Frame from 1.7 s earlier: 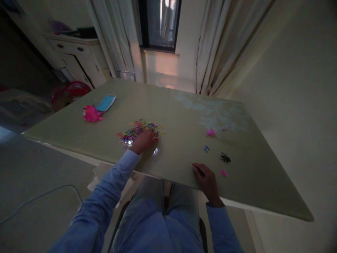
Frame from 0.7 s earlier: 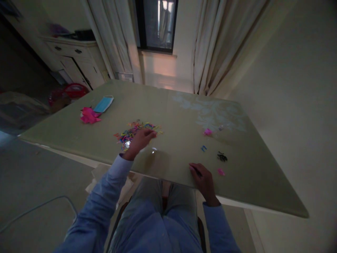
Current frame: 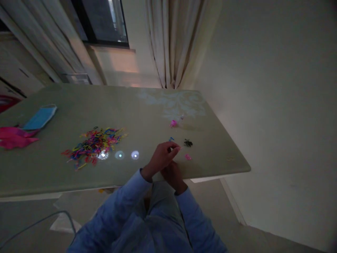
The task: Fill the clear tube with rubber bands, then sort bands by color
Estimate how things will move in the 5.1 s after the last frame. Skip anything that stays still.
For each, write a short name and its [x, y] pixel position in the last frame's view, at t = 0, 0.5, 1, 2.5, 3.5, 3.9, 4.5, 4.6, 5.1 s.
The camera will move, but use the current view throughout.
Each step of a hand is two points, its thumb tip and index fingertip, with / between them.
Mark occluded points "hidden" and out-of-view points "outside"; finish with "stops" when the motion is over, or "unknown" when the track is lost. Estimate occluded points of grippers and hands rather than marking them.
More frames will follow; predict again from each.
pink rubber band: [180, 148] [187, 155] hidden hidden hidden hidden hidden hidden hidden
pink rubber band: hidden hidden hidden hidden [122, 132] [122, 136] [118, 138] [118, 143] [156, 152]
left hand: [179, 148]/[179, 150] [185, 154]/[186, 156] [172, 151]/[173, 150] [118, 168]/[124, 169] [118, 168]/[123, 168] [118, 168]/[124, 169] [117, 168]/[123, 169] [117, 168]/[122, 169] [115, 167]/[120, 168]
right hand: [160, 165]/[157, 162] [159, 170]/[155, 168] [159, 165]/[156, 165] [123, 136]/[123, 137] [121, 133]/[121, 133] [122, 136]/[121, 138] [118, 137]/[119, 139] [119, 142]/[122, 142] [157, 152]/[157, 152]

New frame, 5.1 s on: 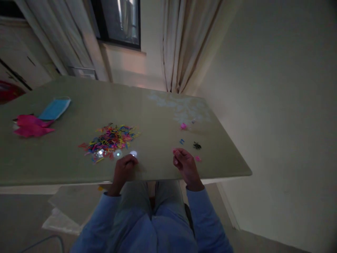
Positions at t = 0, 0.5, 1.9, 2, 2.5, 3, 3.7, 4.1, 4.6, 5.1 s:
pink rubber band: [174, 151] [202, 160] hidden hidden hidden hidden hidden hidden hidden hidden
left hand: [132, 163]/[136, 165] [131, 163]/[135, 164] [136, 135]/[137, 131] [139, 133]/[140, 131] [139, 131]/[141, 133] [133, 127]/[133, 129] [130, 128]/[131, 126] [129, 128]/[130, 128] [130, 128]/[128, 128] [128, 130]/[127, 128]
right hand: [177, 152]/[174, 152] [205, 160]/[201, 160] [175, 163]/[173, 163] stops

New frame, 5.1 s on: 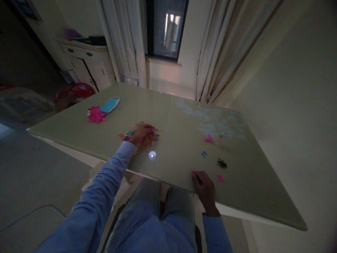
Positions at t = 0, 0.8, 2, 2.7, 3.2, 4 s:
pink rubber band: [155, 130] [168, 134] [218, 175] hidden hidden hidden
left hand: [155, 130]/[154, 129] [166, 136]/[166, 135] [216, 173]/[218, 176] [178, 161]/[178, 162] [169, 166]/[173, 166] [170, 165]/[174, 165]
right hand: [194, 174]/[191, 174] [194, 174]/[191, 174] [189, 181]/[185, 178] [193, 176]/[189, 176] [172, 148]/[170, 146] [166, 130]/[164, 131]

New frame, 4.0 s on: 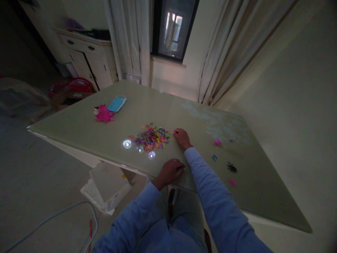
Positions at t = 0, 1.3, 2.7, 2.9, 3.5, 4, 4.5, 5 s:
yellow rubber band: [173, 133] [179, 148] [208, 170] stops
left hand: [182, 169]/[185, 168] [181, 168]/[184, 168] [180, 167]/[181, 166] [181, 167]/[182, 167] [180, 167]/[182, 167] [176, 161]/[178, 161] [157, 150]/[158, 148] [161, 148]/[159, 150]
right hand: [175, 132]/[173, 133] [182, 144]/[180, 148] [213, 171]/[209, 171] [211, 169]/[207, 170] [214, 171]/[208, 167] [193, 173]/[190, 170] stops

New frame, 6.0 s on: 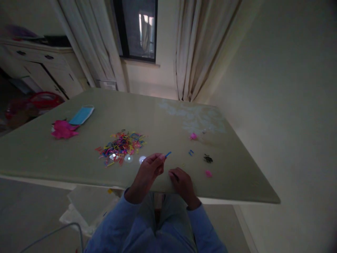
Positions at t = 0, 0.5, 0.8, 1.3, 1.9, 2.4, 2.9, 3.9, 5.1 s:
blue rubber band: [168, 155] [179, 150] [189, 149] [190, 152] [190, 152] [190, 152] [190, 152] hidden hidden
yellow rubber band: hidden hidden hidden hidden hidden [145, 142] [147, 143] [188, 170] hidden
left hand: [165, 155]/[163, 162] [178, 150]/[176, 154] [187, 148]/[186, 150] [185, 149]/[185, 151] [152, 171]/[148, 175] [152, 171]/[149, 175] [151, 170]/[149, 174] [149, 170]/[147, 173] [146, 168]/[145, 171]
right hand: [171, 172]/[168, 174] [170, 173]/[167, 173] [170, 174]/[167, 175] [170, 174]/[167, 175] [171, 172]/[169, 173] [151, 146]/[151, 142] [149, 142]/[148, 144] [189, 169]/[189, 171] [172, 173]/[172, 172]

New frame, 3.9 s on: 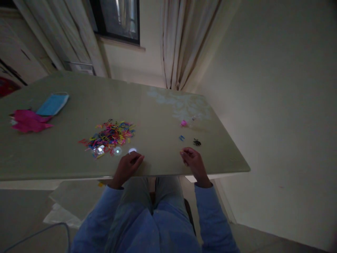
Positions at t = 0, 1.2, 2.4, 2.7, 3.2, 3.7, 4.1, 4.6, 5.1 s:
yellow rubber band: hidden hidden [152, 146] [176, 149] stops
left hand: [143, 157]/[141, 161] [140, 155]/[139, 158] [149, 147]/[149, 154] [174, 149]/[173, 153] [179, 148]/[178, 150] [176, 149]/[176, 150] [155, 148]/[154, 148] [139, 155]/[143, 155] [137, 156]/[141, 158]
right hand: [181, 152]/[182, 153] [166, 157]/[165, 157] [167, 158]/[165, 159] [167, 158]/[164, 159] [165, 160]/[164, 160] [164, 160]/[163, 161] [166, 159]/[164, 160] [160, 152]/[159, 153] [137, 134]/[135, 132]

